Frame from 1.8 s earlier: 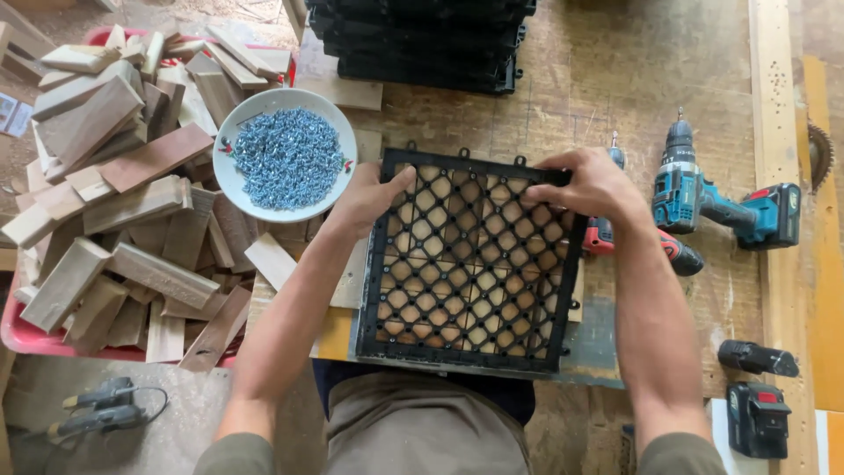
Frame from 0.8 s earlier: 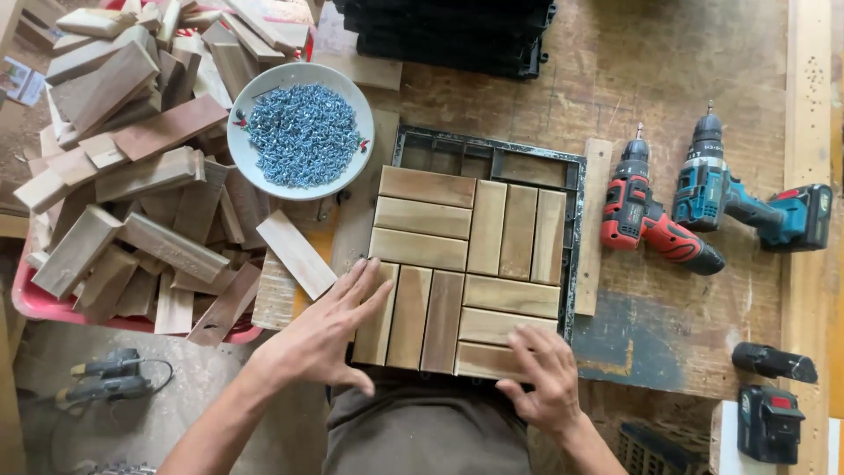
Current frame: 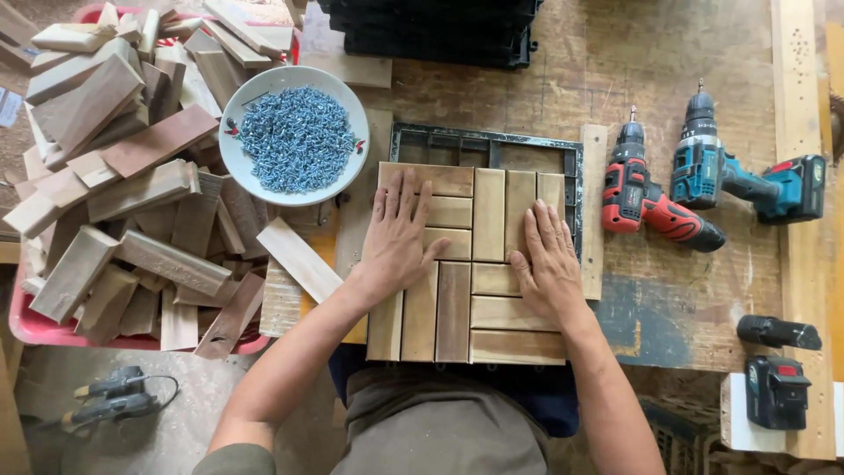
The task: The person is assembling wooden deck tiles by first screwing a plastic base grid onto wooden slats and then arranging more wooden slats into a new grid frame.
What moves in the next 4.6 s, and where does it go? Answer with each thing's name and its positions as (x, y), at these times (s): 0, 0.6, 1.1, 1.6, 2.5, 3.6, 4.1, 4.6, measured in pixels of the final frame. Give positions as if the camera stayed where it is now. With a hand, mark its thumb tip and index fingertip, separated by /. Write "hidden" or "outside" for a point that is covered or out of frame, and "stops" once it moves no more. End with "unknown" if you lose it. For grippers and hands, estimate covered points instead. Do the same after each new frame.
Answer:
left hand: (450, 241)/(428, 186) (463, 259)/(446, 192) (478, 256)/(457, 185) (478, 255)/(453, 184) (480, 256)/(450, 182) (477, 257)/(447, 180) (476, 255)/(445, 180) (457, 259)/(405, 201)
right hand: (509, 254)/(526, 213) (511, 271)/(526, 231) (498, 271)/(510, 222) (498, 269)/(511, 222) (502, 265)/(513, 221) (498, 270)/(510, 224) (498, 268)/(511, 223) (512, 259)/(557, 220)

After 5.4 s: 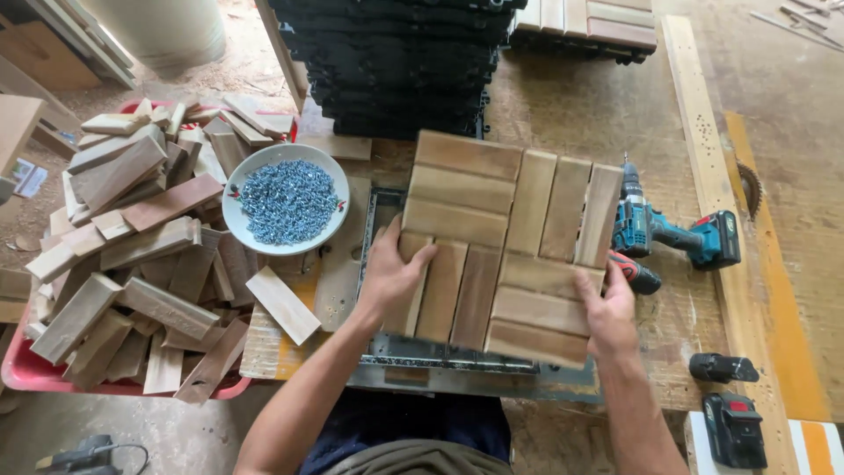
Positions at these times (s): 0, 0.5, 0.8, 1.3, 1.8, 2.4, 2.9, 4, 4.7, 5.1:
wooden deck tile with plastic base: (502, 249) (574, 178) (572, 167) (594, 93) outside outside stops
left hand: (438, 250)/(406, 217) (475, 207)/(479, 206) (490, 188)/(483, 222) (507, 126)/(505, 157) (562, 45)/(546, 39) (513, 194)/(507, 167) (475, 287)/(471, 257) (322, 280)/(309, 268) (338, 263)/(334, 255) (301, 265)/(280, 249)
right hand: (577, 267)/(597, 244) (644, 211)/(655, 200) (639, 198)/(650, 174) (651, 149)/(685, 120) (630, 27)/(639, 31) (581, 121)/(598, 75) (520, 225)/(539, 182) (370, 291)/(371, 251) (387, 127)/(393, 76) (343, 155)/(332, 119)

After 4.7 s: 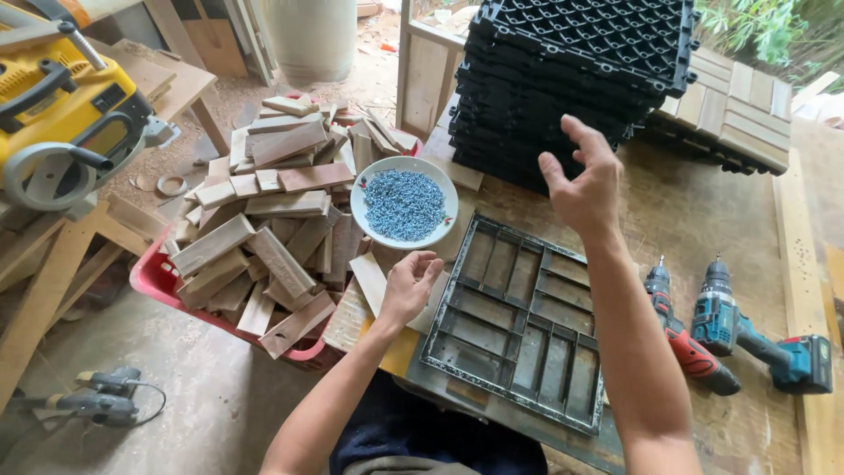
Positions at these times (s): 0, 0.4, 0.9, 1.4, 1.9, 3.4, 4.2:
tan wooden slat: (286, 205) (286, 205) (286, 205) (286, 205) (310, 219) (485, 251) (481, 250)
pale wooden slat: (371, 282) (371, 282) (371, 282) (371, 282) (371, 282) (381, 297) (379, 286)
left hand: (444, 261)/(437, 255) (409, 254)/(394, 235) (315, 247)/(294, 224) (318, 230)/(302, 202) (311, 232)/(320, 215) (403, 289)/(378, 263) (415, 292)/(378, 256)
right hand: (541, 155)/(564, 116) (482, 171)/(486, 140) (394, 258)/(388, 236) (420, 279)/(415, 259) (444, 280)/(441, 260) (474, 263)/(497, 253) (460, 277)/(485, 247)

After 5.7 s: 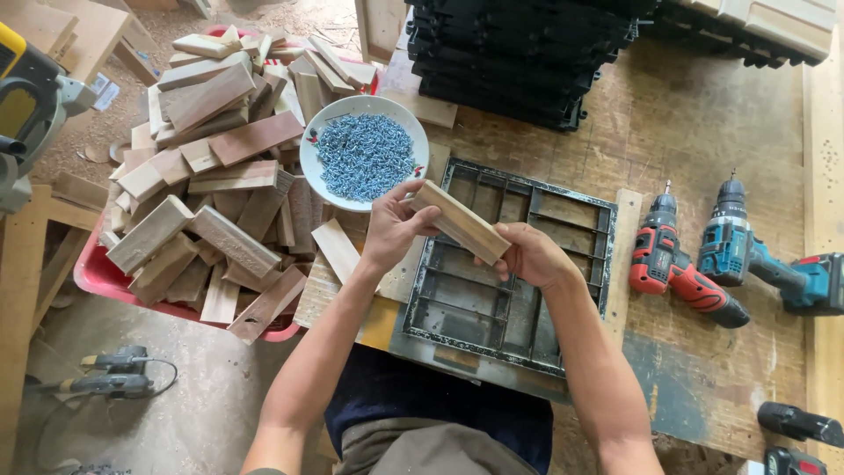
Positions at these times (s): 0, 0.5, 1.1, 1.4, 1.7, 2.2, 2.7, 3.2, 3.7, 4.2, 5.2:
tan wooden slat: (462, 222) (467, 229) (458, 197) (453, 201) (453, 202) (454, 203) (454, 200) (453, 205) (458, 199) stops
pale wooden slat: (339, 252) (339, 252) (339, 252) (339, 252) (339, 252) (339, 252) (339, 252) (339, 252) (366, 246) (457, 262) (506, 211)
left hand: (437, 211)/(432, 181) (444, 227)/(437, 182) (441, 258)/(431, 210) (446, 256)/(437, 207) (447, 247)/(441, 207) (446, 241)/(440, 214) (446, 239)/(442, 209) (445, 249)/(438, 205) (390, 266)/(347, 239) (437, 257)/(455, 271) (451, 256)/(440, 240)
right hand: (499, 227)/(473, 236) (503, 234)/(468, 223) (445, 216)/(460, 193) (457, 184)/(468, 162) (450, 202)/(461, 173) (445, 199)/(461, 166) (449, 197)/(463, 165) (449, 206)/(463, 169) (432, 232)/(433, 207) (489, 227)/(483, 216) (489, 195)/(515, 166)

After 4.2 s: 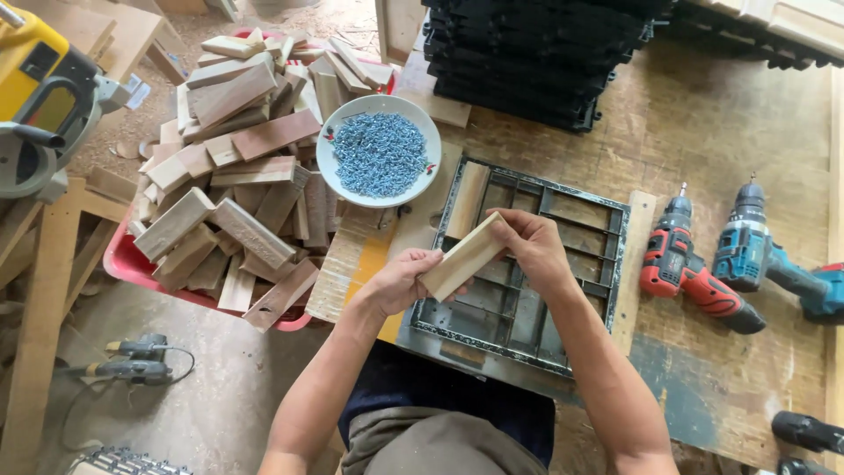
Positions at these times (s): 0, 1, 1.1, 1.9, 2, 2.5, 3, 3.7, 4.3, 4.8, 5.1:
pale wooden slat: (464, 257) (515, 209) (501, 212) (494, 210) (494, 209) (493, 209) (491, 211) (495, 209) (495, 204) (502, 207) (502, 207)
brown wooden slat: (318, 211) (318, 211) (318, 211) (318, 211) (318, 211) (318, 211) (318, 211) (318, 211) (318, 211) (318, 211) (304, 199)
left hand: (444, 251)/(462, 266) (458, 252)/(448, 236) (452, 248)/(443, 234) (460, 262)/(451, 232) (475, 258)/(473, 219) (479, 255)/(481, 210) (485, 253)/(484, 215) (485, 254)/(487, 208) (475, 260)/(471, 214) (351, 243)/(337, 231) (276, 229)/(223, 226)
right hand: (496, 223)/(491, 212) (497, 192)/(525, 165) (484, 196)/(504, 171) (484, 188)/(509, 169) (483, 194)/(508, 168) (485, 201)/(498, 169) (486, 206)/(504, 167) (487, 250)/(500, 179) (484, 266)/(490, 190) (458, 240)/(462, 202) (296, 202)/(281, 167)

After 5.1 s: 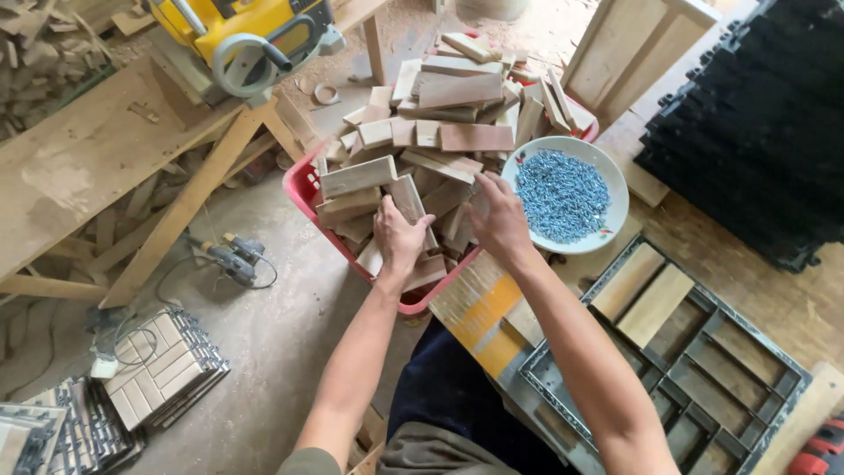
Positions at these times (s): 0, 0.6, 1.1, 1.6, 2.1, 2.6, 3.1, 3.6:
rough-grained wooden slat: (410, 207) (466, 246) (631, 330) (622, 324) (631, 323) stops
brown wooden slat: (472, 206) (540, 234) (704, 374) (744, 355) (734, 344) (729, 341) (730, 345) (735, 345)
left hand: (432, 219)/(392, 196) (458, 214)/(464, 228) (653, 314)/(649, 314) (640, 315)/(632, 309) (653, 319)/(645, 311) (648, 315)/(637, 308) (654, 320)/(639, 311) (657, 320)/(641, 312)
right hand: (467, 207)/(473, 173) (568, 263)/(563, 238) (698, 410)/(732, 371) (763, 386)/(765, 353) (754, 378)/(768, 350) (757, 379)/(772, 350) stops

